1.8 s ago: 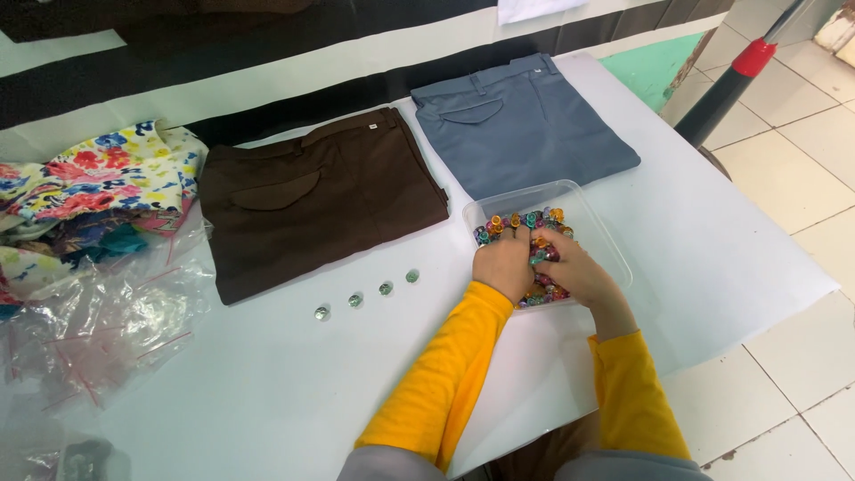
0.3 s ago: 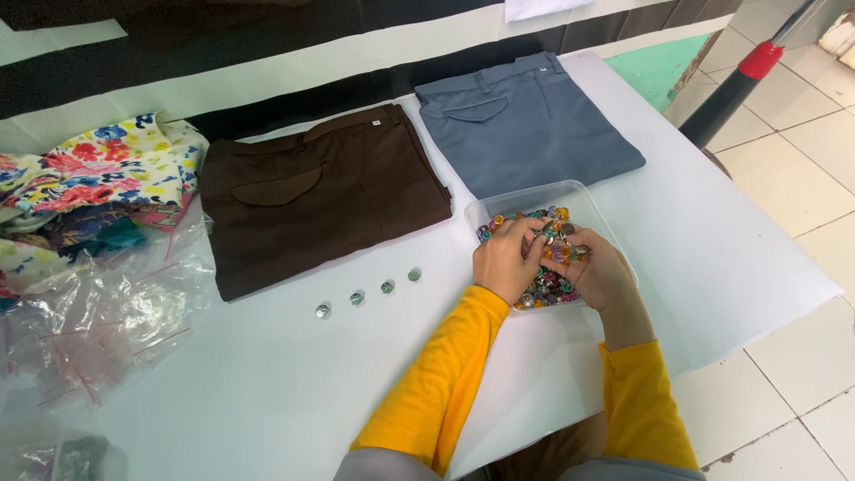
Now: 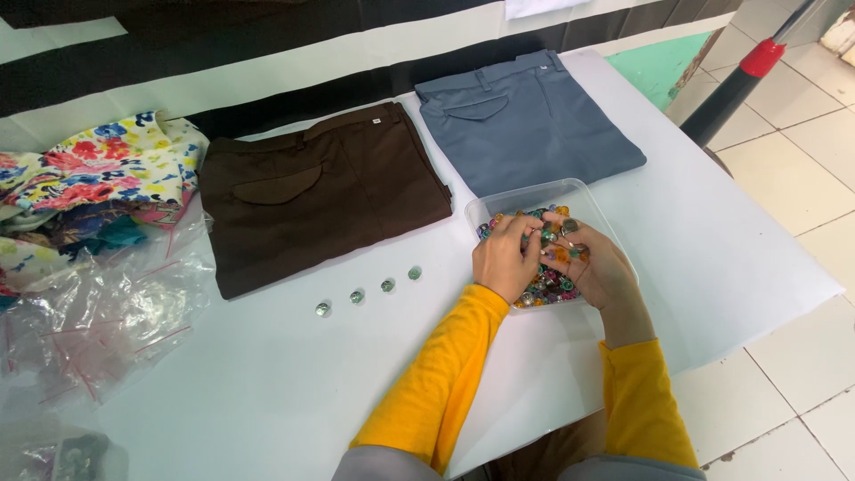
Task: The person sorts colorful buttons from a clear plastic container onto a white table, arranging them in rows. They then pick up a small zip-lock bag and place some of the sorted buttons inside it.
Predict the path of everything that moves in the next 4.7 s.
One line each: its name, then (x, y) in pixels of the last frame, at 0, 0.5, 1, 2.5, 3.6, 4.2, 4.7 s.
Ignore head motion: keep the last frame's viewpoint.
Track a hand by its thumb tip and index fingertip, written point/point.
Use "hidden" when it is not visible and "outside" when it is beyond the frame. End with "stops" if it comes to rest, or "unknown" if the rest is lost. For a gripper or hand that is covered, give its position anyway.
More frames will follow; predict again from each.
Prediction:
pale green translucent button: hidden hidden hidden (562, 227) (419, 300) (421, 295) (423, 295)
pale green translucent button: hidden hidden hidden (540, 224) (397, 303) stops
left hand: (536, 235)/(539, 228) (541, 235)/(543, 227) (543, 238)/(542, 225) (539, 226)/(533, 220) (394, 307)/(396, 300) stops
right hand: (565, 233)/(548, 217) (563, 234)/(549, 212) (559, 227)/(562, 229) (564, 234)/(558, 214) (418, 306)/(410, 303) (423, 297)/(417, 295) (420, 303)/(420, 293)

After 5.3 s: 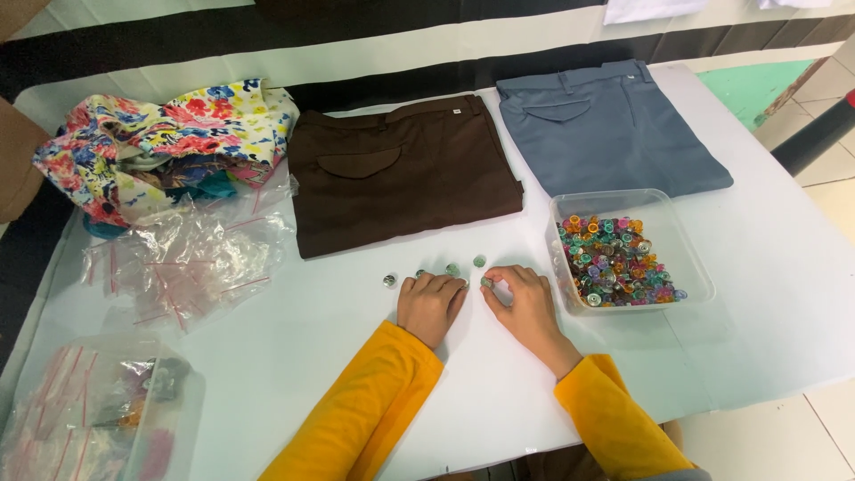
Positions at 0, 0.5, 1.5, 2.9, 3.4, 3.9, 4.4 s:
left hand: (463, 292)/(462, 285) (459, 295)/(457, 286) (458, 298)/(459, 274) (589, 288)/(580, 259) (604, 254)/(601, 236) (602, 246)/(605, 233) (609, 264)/(620, 219)
right hand: (483, 289)/(487, 279) (484, 289)/(487, 277) (492, 285)/(494, 271) (592, 286)/(603, 250) (637, 259)/(632, 239) stops

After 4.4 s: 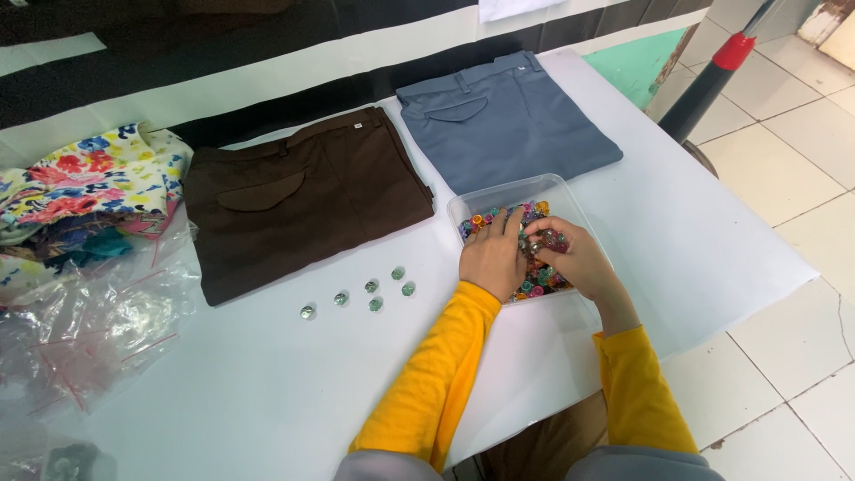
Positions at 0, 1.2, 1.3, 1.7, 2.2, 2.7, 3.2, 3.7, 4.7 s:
left hand: (517, 254)/(519, 210) (528, 264)/(514, 244) (529, 257)/(516, 232) (519, 237)/(517, 216) (522, 239)/(518, 218) (526, 241)/(527, 229) (528, 236)/(527, 227) (530, 230)/(527, 229) (545, 251)/(543, 241)
right hand: (538, 252)/(527, 229) (536, 246)/(527, 233) (540, 247)/(532, 232) (545, 249)/(534, 230) (549, 226)/(534, 229) (542, 243)/(534, 230) (552, 243)/(542, 226) (559, 216)/(540, 223) (554, 233)/(534, 216)

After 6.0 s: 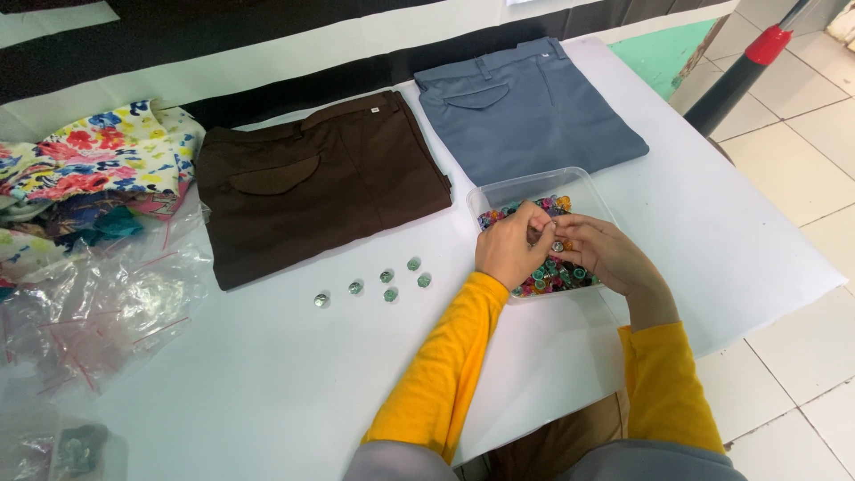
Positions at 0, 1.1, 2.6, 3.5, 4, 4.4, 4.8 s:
pale green translucent button: (557, 244) hidden (388, 287) (372, 300) (369, 298) stops
pale green translucent button: (550, 223) (539, 214) (338, 305) stops
left hand: (553, 228)/(542, 228) (540, 216)/(533, 215) (337, 309)/(329, 292) (331, 310)/(335, 304) (341, 315)/(335, 308) stops
right hand: (563, 226)/(546, 220) (533, 257)/(537, 248) (395, 293)/(384, 287) (363, 299)/(358, 292) (364, 305)/(365, 302) stops

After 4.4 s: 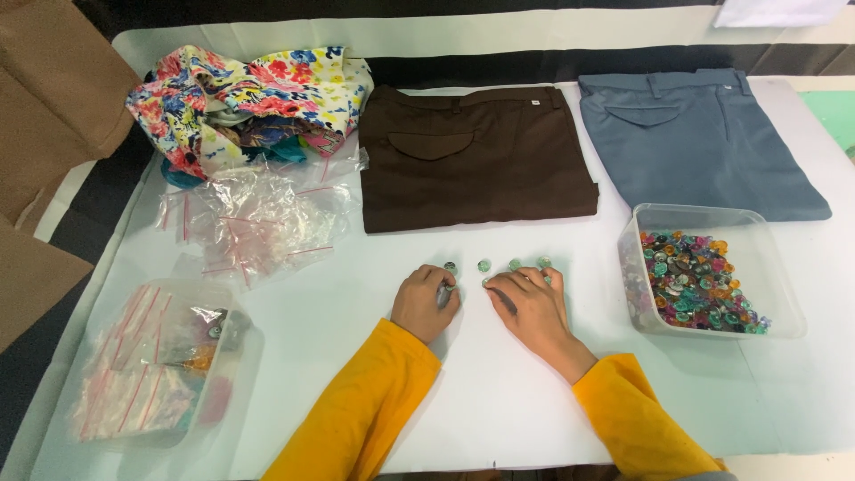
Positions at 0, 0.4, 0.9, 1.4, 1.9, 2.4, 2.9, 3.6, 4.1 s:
left hand: (454, 291)/(451, 286) (455, 291)/(451, 287) (464, 296)/(459, 285) (503, 337)/(507, 327) (654, 317)/(668, 302) (675, 322)/(665, 278) (667, 307)/(669, 274) (702, 254)/(701, 238) (706, 276)/(718, 251)
right hand: (490, 288)/(488, 287) (492, 289)/(488, 287) (515, 286)/(511, 274) (539, 324)/(536, 319) (698, 300)/(685, 286) (681, 328)/(670, 274) (674, 302)/(681, 253) (733, 271)/(718, 253) (741, 273)/(724, 255)

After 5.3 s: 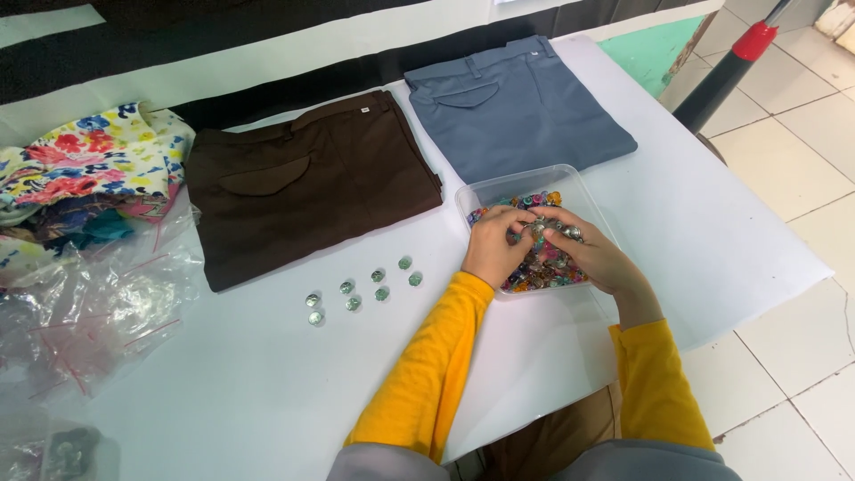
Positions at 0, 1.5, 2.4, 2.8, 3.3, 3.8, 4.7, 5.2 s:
shiny silvery button: (542, 224) (540, 223) (440, 271) (316, 301) (291, 301) (297, 295) (280, 306) (269, 313)
pale green translucent button: (533, 228) (528, 226) (379, 293) (281, 319) (282, 325) (284, 320) (280, 325) (277, 328)
left hand: (525, 230)/(532, 218) (529, 232)/(538, 221) (383, 295)/(386, 289) (290, 325)/(289, 311) (296, 328)/(301, 322) (294, 319)/(297, 315) (303, 332)/(290, 314) (208, 383)/(189, 369)
right hand: (544, 229)/(528, 212) (531, 246)/(533, 225) (442, 273)/(437, 268) (323, 304)/(315, 304) (292, 299)/(287, 297) (295, 292)/(293, 290) (263, 329)/(254, 317) (204, 382)/(191, 357)

